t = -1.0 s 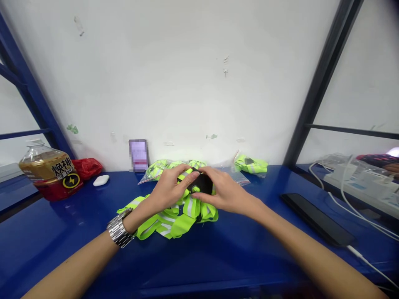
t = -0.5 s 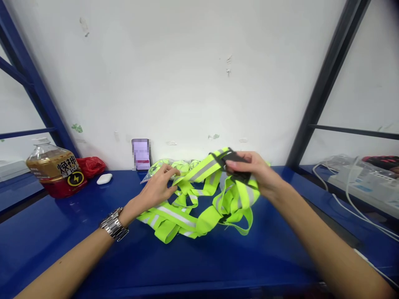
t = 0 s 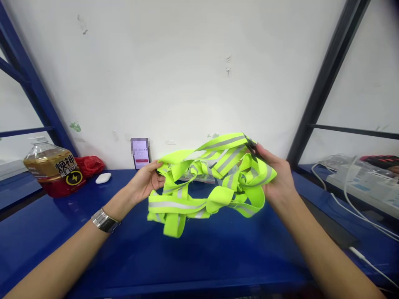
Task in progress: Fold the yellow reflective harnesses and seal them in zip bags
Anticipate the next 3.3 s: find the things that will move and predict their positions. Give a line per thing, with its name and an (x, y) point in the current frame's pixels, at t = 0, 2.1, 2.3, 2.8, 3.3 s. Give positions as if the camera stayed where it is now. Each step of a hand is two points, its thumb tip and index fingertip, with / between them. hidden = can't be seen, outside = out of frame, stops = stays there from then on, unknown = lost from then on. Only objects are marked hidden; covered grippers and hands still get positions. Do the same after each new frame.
yellow reflective harness with black buckle: (211, 179) (209, 184) (210, 189) (198, 184) (192, 182)
left hand: (163, 165)/(168, 160) (168, 144)/(167, 142) (194, 170)/(193, 167) (202, 220)/(199, 206) (192, 220)/(197, 197)
right hand: (254, 148)/(252, 146) (240, 199)/(240, 198) (228, 206)/(232, 210) (209, 214)/(211, 215) (201, 218)/(197, 205)

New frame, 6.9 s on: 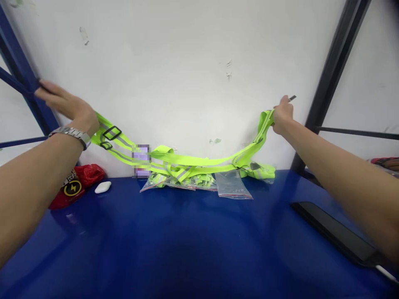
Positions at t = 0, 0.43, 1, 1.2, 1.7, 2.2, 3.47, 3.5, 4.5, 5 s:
yellow reflective harness with black buckle: (190, 161) (193, 180) (200, 197) (200, 199) (200, 201) (199, 198) (202, 202) (202, 203) (201, 202) (218, 162)
right hand: (287, 97)/(275, 104) (211, 193)/(210, 180) (218, 222)/(215, 207) (217, 224)/(215, 211) (212, 264)/(202, 190) (217, 231)/(207, 200) (208, 175)/(203, 165) (208, 177)/(202, 165) (204, 153)/(198, 125) (221, 101)/(213, 55)

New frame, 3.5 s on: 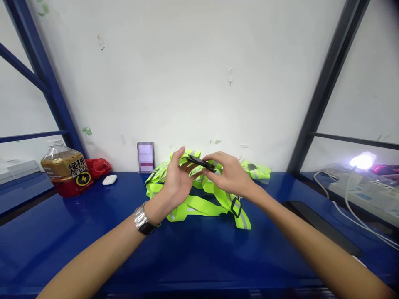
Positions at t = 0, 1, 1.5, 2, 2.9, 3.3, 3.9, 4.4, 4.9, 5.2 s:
yellow reflective harness with black buckle: (201, 193) (200, 188) (215, 157) (220, 159) (224, 115) (196, 180) (193, 199) (193, 193) stops
left hand: (185, 148)/(190, 154) (197, 109)/(194, 113) (174, 130)/(172, 126) (249, 195)/(249, 184) (198, 158)/(196, 149) (189, 159)/(189, 153) (180, 167)/(189, 158) (188, 211)/(183, 210) (183, 235)/(184, 218) (182, 232)/(187, 229)
right hand: (207, 171)/(202, 161) (204, 149)/(200, 126) (220, 107)/(214, 70) (195, 80)/(190, 47) (264, 72)/(272, 43) (214, 204)/(198, 192) (196, 251)/(195, 230) (199, 248)/(193, 234) (210, 238)/(204, 215) (211, 247)/(202, 225)

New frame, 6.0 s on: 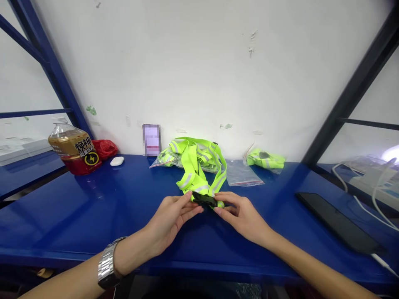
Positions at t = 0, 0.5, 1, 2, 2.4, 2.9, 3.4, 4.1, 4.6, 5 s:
yellow reflective harness with black buckle: (201, 173) (202, 173) (202, 169) (205, 172) (206, 172) (204, 165) (206, 167) (202, 171) stops
left hand: (193, 193)/(194, 197) (194, 195)/(195, 194) (190, 185)/(194, 181) (193, 203)/(201, 211) (208, 216)/(209, 207) (204, 199)/(202, 200) (205, 200)/(204, 195) (198, 214)/(201, 215) (198, 208)/(199, 213) (204, 208)/(211, 206)
right hand: (216, 209)/(210, 198) (214, 215)/(203, 203) (217, 207)/(210, 196) (220, 217)/(207, 216) (222, 213)/(212, 208) (212, 194)/(202, 198) (219, 186)/(214, 190) (211, 219)/(205, 207) (212, 216)/(212, 212) (214, 217)/(219, 218)

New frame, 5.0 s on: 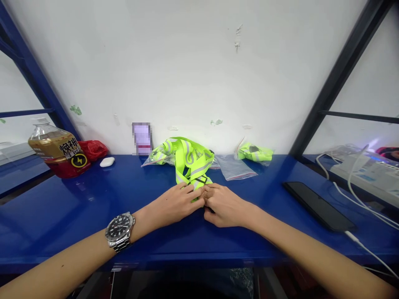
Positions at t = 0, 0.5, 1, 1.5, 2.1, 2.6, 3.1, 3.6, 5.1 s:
left hand: (195, 202)/(202, 200) (191, 204)/(195, 202) (189, 197)/(196, 191) (190, 189)/(199, 182) (192, 187)/(195, 184) (193, 186)/(192, 183) (195, 188)/(189, 187) (199, 186)/(190, 188) (184, 194)/(187, 186)
right hand: (205, 209)/(209, 211) (203, 209)/(197, 203) (202, 201)/(197, 194) (204, 189)/(201, 188) (202, 188)/(201, 188) (202, 187)/(206, 193) (200, 191)/(208, 191) (203, 186)/(202, 189) (201, 191)/(198, 184)

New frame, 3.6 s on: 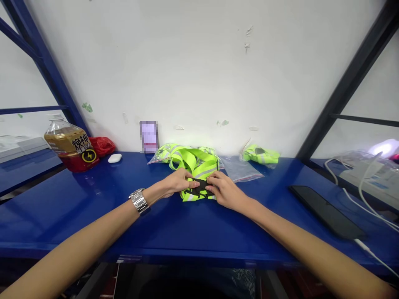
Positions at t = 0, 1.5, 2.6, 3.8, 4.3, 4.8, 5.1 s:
yellow reflective harness with black buckle: (196, 173) (193, 169) (190, 176) (186, 173) (185, 172) (191, 185) (192, 184)
left hand: (204, 185)/(195, 187) (189, 192)/(193, 185) (190, 183)/(189, 178) (194, 197)/(200, 182) (194, 194)/(197, 177) (188, 207)/(203, 188) (195, 200)/(203, 186)
right hand: (208, 186)/(207, 189) (206, 190)/(203, 183) (206, 179)/(207, 168) (197, 179)/(203, 186) (199, 189)/(194, 176) (204, 203)/(198, 189) (208, 202)/(200, 184)

